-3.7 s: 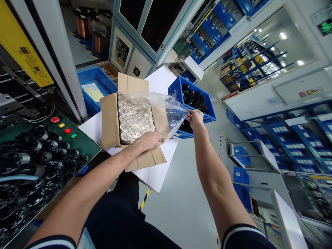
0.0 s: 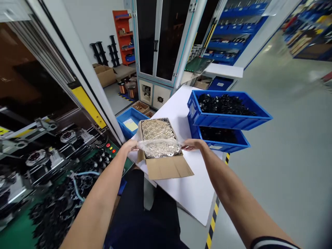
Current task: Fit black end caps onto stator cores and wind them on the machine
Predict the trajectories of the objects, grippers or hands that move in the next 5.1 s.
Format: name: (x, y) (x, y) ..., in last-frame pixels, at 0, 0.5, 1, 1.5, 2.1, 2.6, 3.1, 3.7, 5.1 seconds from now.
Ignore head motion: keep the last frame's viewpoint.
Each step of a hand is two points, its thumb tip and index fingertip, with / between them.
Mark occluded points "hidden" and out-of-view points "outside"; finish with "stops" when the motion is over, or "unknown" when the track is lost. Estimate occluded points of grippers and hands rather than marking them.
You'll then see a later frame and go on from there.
cardboard box of stator cores: (158, 144) (158, 144) (158, 144) (158, 144) (161, 142) (157, 141) (149, 141) (149, 140) (148, 148)
clear plastic liner bag: (159, 147) (164, 153) (162, 158) (163, 162) (161, 163) (154, 158) (145, 158) (144, 157) (144, 164)
crinkled brown paper sheet: (157, 133) (157, 133) (157, 133) (157, 133) (157, 133) (156, 137) (152, 135) (152, 135) (131, 227)
blue bin partly filled with black end caps: (220, 138) (220, 138) (220, 138) (220, 138) (220, 138) (220, 138) (220, 138) (215, 136) (190, 202)
left hand: (138, 134)/(138, 136) (151, 146)/(154, 148) (159, 157)/(160, 161) (142, 162)/(145, 164) (146, 165)/(146, 166) (167, 157)/(159, 153) (150, 136)/(141, 131) (150, 136)/(139, 131) (133, 204)/(139, 190)

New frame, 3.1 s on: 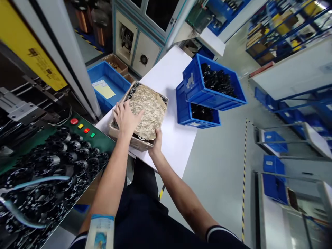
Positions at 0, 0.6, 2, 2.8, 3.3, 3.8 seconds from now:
cardboard box of stator cores: (140, 118) (139, 116) (144, 130) stops
clear plastic liner bag: (134, 138) (131, 137) (135, 148) stops
crinkled brown paper sheet: (147, 111) (143, 109) (127, 218) (112, 226) (101, 214) hidden
blue bin partly filled with black end caps: (199, 113) (199, 114) (186, 182) stops
left hand: (143, 112)/(129, 102) (141, 111)/(124, 102) (125, 196)/(129, 177) (107, 201)/(117, 208) (99, 196)/(101, 194) unknown

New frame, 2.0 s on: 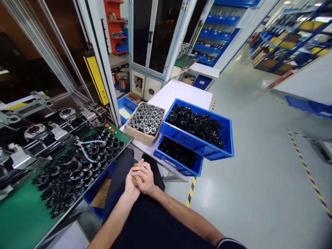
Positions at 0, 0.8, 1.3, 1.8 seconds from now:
crinkled brown paper sheet: (135, 178) (126, 181) (119, 186) hidden
left hand: (135, 165)/(138, 158) (123, 172)/(130, 180) (118, 173)/(119, 175) unknown
right hand: (134, 176)/(129, 174) (128, 177)/(119, 172) (146, 166)/(147, 167) (131, 176)/(133, 175)

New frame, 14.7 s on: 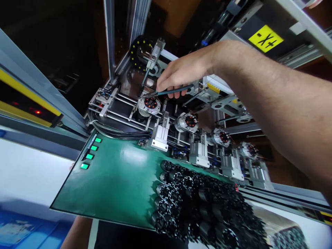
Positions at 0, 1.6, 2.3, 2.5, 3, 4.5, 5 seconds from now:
blue-handled cutting pliers: (169, 91) outside outside stops
copper-wound stator: (151, 103) (151, 103) (151, 103) (151, 103) (145, 98) (134, 177) (134, 177)
copper-wound stator: (190, 121) (190, 121) (190, 121) (190, 121) (186, 114) hidden hidden
copper-wound stator: (222, 136) (222, 136) (222, 136) (222, 136) (222, 136) (222, 136) (221, 129)
copper-wound stator: (251, 149) (251, 149) (251, 149) (251, 149) (251, 149) (255, 145) (234, 138)
right hand: (157, 89)/(162, 98) outside outside/(260, 224) (281, 216)/(265, 184) (178, 136)/(180, 131) (263, 158)/(266, 146) (234, 153)/(235, 151)

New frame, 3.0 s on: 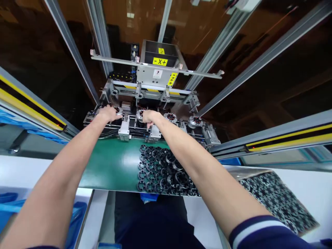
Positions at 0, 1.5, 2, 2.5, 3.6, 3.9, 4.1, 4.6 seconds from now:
copper-wound stator: (116, 111) (121, 161) stops
copper-wound stator: (142, 113) hidden hidden (112, 162) stops
copper-wound stator: (170, 118) (170, 118) (169, 115) (166, 124) (121, 163) (112, 171) stops
copper-wound stator: (196, 120) (197, 118) (189, 119) hidden (125, 167) stops
unwound stator core with black end caps: hidden hidden hidden hidden (146, 153) (147, 154) (148, 156) (123, 125)
unwound stator core with black end caps: hidden hidden hidden hidden (159, 155) (156, 153) (157, 154) (159, 129)
left hand: (123, 117)/(115, 113) (168, 127)/(165, 108) (176, 123)/(170, 118) (174, 141)/(162, 139) (133, 171)/(131, 163) (151, 158)/(150, 155) (150, 157)/(150, 156) (130, 127)/(123, 120)
right hand: (139, 126)/(143, 124) (197, 124)/(199, 117) (189, 128)/(191, 128) unknown

